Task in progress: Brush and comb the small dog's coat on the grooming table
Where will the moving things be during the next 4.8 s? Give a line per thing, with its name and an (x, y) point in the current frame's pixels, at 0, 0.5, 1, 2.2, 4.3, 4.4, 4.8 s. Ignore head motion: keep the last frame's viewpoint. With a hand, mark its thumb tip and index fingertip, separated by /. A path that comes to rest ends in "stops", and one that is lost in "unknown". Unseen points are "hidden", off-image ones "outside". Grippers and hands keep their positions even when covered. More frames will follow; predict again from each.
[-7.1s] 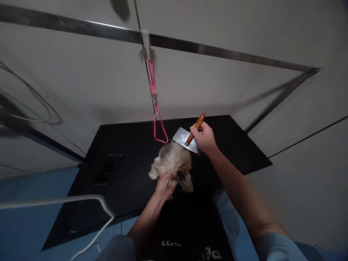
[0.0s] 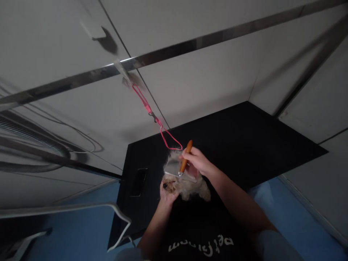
slicker brush with wooden handle: (183, 166) (199, 143) (186, 162) (204, 149) (192, 178) (210, 164) (192, 163)
small cream-colored dog: (182, 180) (186, 174) (186, 178) (186, 174) (178, 172) (182, 174) (182, 177)
left hand: (167, 179)/(170, 176) (168, 177)/(171, 177) (175, 177)/(176, 177) (170, 175)/(176, 169) (164, 183)/(168, 178) (164, 182)/(168, 179) (169, 180)/(175, 178)
right hand: (186, 148)/(188, 148) (196, 137)/(197, 137) (187, 142)/(190, 141) (205, 139)/(206, 139) (208, 167)/(207, 168) (209, 165)/(209, 167) (196, 151)/(197, 151)

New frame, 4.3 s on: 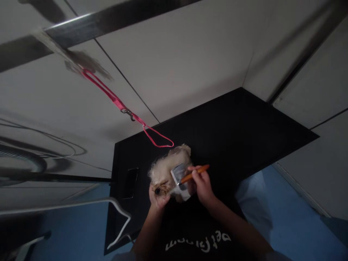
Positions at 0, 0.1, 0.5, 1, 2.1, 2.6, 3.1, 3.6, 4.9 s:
slicker brush with wooden handle: (185, 179) (204, 162) (184, 163) (179, 134) (208, 175) (203, 194) (194, 190) (201, 188) (192, 186)
small cream-colored dog: (170, 172) (175, 173) (175, 177) hidden (186, 176) (182, 175) (177, 177) (180, 181) (179, 172)
left hand: (156, 184)/(160, 179) (156, 184)/(160, 180) (161, 181)/(168, 179) unknown
right hand: (201, 166)/(201, 166) (203, 164)/(203, 165) (188, 150)/(189, 149) (171, 136)/(173, 133) (214, 163)/(217, 158) (206, 173)/(207, 165) (192, 188)/(193, 183) (194, 186)/(199, 193) (186, 187)/(188, 189)

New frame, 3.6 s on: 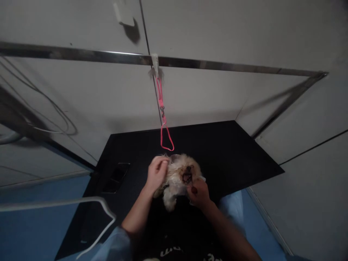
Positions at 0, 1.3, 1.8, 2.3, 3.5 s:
slicker brush with wooden handle: (195, 188) (185, 186) (202, 212) (176, 151) (180, 153)
small cream-colored dog: (178, 177) (177, 170) (177, 172) (170, 177) (174, 177)
left hand: (168, 161)/(169, 162) (172, 155)/(177, 157) (167, 160)/(171, 168) (157, 169)/(166, 173) (160, 167)/(164, 166)
right hand: (189, 185)/(191, 192) (180, 186)/(182, 189) (201, 195)/(199, 199) (172, 145)/(176, 148) (181, 147)/(184, 150)

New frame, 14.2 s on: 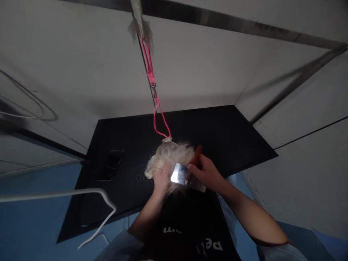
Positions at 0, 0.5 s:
slicker brush with wooden handle: (190, 173) (201, 152)
right hand: (191, 164)/(192, 163) (205, 147)/(206, 143)

